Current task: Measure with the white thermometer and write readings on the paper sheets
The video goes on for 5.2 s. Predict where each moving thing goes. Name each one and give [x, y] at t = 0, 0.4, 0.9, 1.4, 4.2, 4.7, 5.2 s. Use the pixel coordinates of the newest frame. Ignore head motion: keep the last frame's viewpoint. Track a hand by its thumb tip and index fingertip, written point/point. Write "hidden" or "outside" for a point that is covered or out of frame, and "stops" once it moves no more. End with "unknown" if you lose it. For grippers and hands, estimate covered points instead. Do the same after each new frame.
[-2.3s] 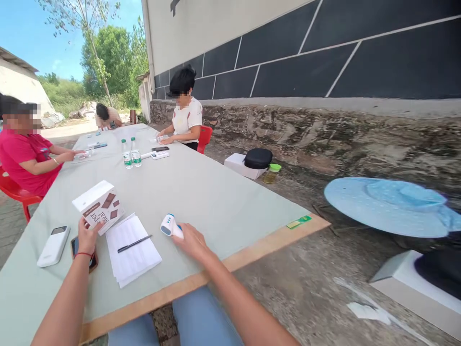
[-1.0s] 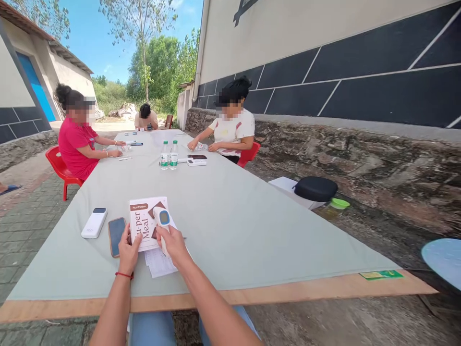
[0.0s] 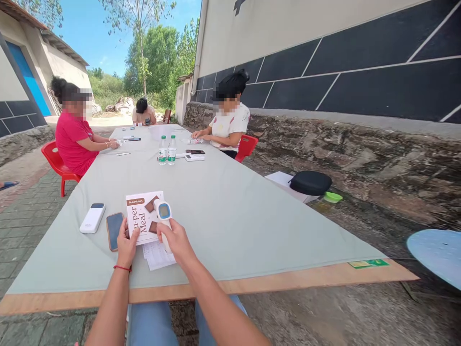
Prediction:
white and blue infrared thermometer: [164, 219] [190, 224] [211, 224] [226, 241] stops
white Super Meal box: [145, 217] [145, 216] [143, 196] [149, 192] [148, 198] stops
black pen: [169, 230] [169, 230] [169, 230] [169, 230] [191, 255] [211, 247] [211, 251]
white paper sheets: [158, 255] [158, 255] [158, 255] [158, 255] [163, 234] [176, 249] [172, 267]
left hand: [138, 226]/[128, 217] [139, 226]/[127, 215] [141, 212]/[132, 202] [145, 208]/[135, 200] [151, 233]/[144, 230] [164, 252]/[156, 240] [149, 251]/[147, 250]
right hand: [158, 224]/[161, 231] [177, 239]/[171, 239] [213, 234]/[213, 221] [195, 236]/[191, 231] [184, 249]/[181, 240] [196, 241]/[196, 235] [199, 239]/[190, 234]

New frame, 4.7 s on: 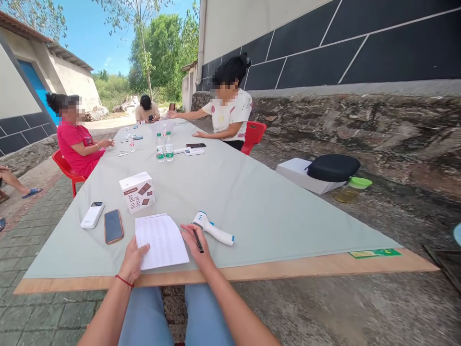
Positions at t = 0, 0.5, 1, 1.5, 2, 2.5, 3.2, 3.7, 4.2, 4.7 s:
black pen: [197, 239] [196, 243] [185, 216] [181, 221] stops
white paper sheets: [161, 241] [157, 256] [162, 262] stops
left hand: [150, 244]/[147, 234] [139, 243]/[138, 243] [171, 253]/[170, 238] stops
right hand: [182, 234]/[185, 229] [185, 232]/[179, 228] [172, 220]/[172, 223] [170, 226]/[170, 227] stops

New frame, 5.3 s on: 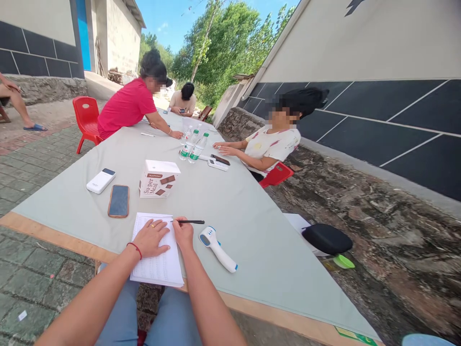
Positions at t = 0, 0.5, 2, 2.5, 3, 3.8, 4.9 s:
white and blue infrared thermometer: [216, 248] [216, 248] [216, 248] [216, 248] [210, 236] [180, 203] [182, 204]
white Super Meal box: [158, 180] [158, 180] [158, 180] [158, 180] [159, 174] [167, 179] [173, 180]
black pen: [188, 221] [188, 221] hidden [179, 229] [163, 228] stops
white paper sheets: [156, 251] [156, 251] [156, 251] [156, 244] stops
left hand: [169, 247]/[170, 232] [169, 248]/[169, 232] [160, 237]/[163, 231] [151, 213]/[150, 210] [156, 185]/[146, 172] [158, 183]/[154, 180] [166, 194]/[160, 180]

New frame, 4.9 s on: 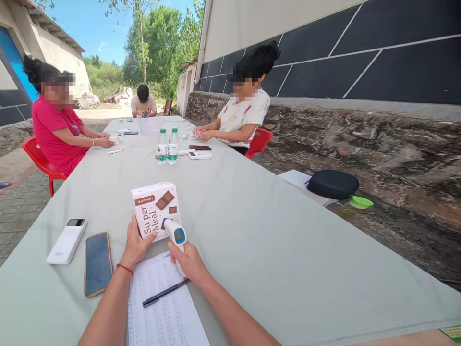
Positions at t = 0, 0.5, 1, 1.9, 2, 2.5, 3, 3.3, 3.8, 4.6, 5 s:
white and blue infrared thermometer: [177, 241] [186, 238] [193, 237] [223, 255] stops
white Super Meal box: [156, 210] hidden hidden [145, 210] stops
black pen: [166, 291] [166, 291] [166, 291] [166, 291] [162, 289] [194, 229] [187, 238] stops
right hand: [168, 242]/[172, 256] [183, 248]/[176, 248] [190, 247]/[184, 244] [196, 263]/[192, 255] [185, 273]/[180, 268] [185, 244]/[188, 246] [172, 244]/[174, 246] [172, 247]/[173, 250] stops

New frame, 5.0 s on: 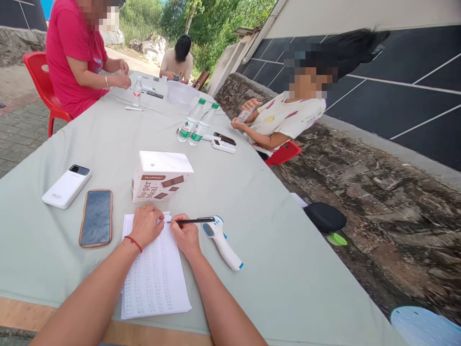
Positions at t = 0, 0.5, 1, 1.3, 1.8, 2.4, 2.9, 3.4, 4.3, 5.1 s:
white and blue infrared thermometer: [221, 242] [221, 242] [221, 242] [221, 242] [221, 242] [221, 242] [214, 225] [217, 219] [209, 214] [207, 214]
white Super Meal box: [161, 177] [161, 177] [161, 177] [161, 177] [161, 177] [160, 177] [156, 176] [178, 190] stops
black pen: [192, 220] [191, 220] [192, 220] [192, 221] [193, 221] [194, 238] [242, 277] stops
left hand: [159, 220]/[163, 221] [160, 220]/[163, 220] [160, 220]/[163, 221] [160, 220]/[163, 221] [160, 220]/[163, 220] [138, 196]/[129, 185] [144, 192]/[131, 175] [159, 198]/[151, 187] [161, 201]/[153, 185] [161, 202]/[153, 186]
right hand: [173, 222]/[172, 224] [173, 223]/[172, 225] [174, 222]/[173, 224] [174, 223]/[173, 224] [175, 222]/[174, 224] [187, 223]/[174, 210] [207, 236]/[212, 234] [196, 220]/[190, 223] [191, 214]/[186, 223] [189, 215]/[181, 225]

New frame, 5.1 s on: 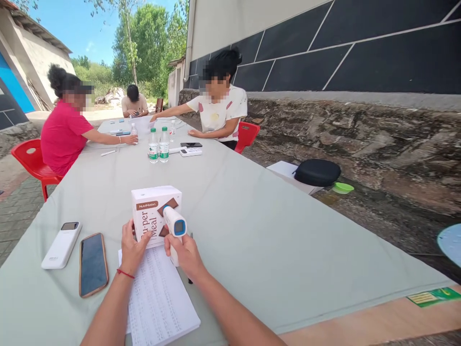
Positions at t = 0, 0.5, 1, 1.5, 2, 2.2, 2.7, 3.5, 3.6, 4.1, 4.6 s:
white and blue infrared thermometer: [175, 230] [179, 236] [181, 241] [208, 224] [217, 237] stops
white Super Meal box: [156, 215] [156, 215] [126, 208] [135, 206] [145, 202] stops
black pen: [190, 280] [190, 280] [190, 280] [190, 280] [162, 245] [163, 236] [163, 238] [162, 240] stops
left hand: [148, 231]/[138, 219] [151, 232]/[143, 222] [128, 222]/[120, 217] [131, 230]/[127, 232] [155, 245]/[156, 239] [158, 247]/[158, 239] [161, 247]/[161, 240] stops
right hand: [168, 234]/[167, 246] [172, 247]/[168, 253] [175, 255]/[169, 244] [201, 233]/[206, 229] [184, 236]/[180, 228] [179, 232]/[174, 234] [172, 244]/[173, 244] [170, 247]/[172, 250] stops

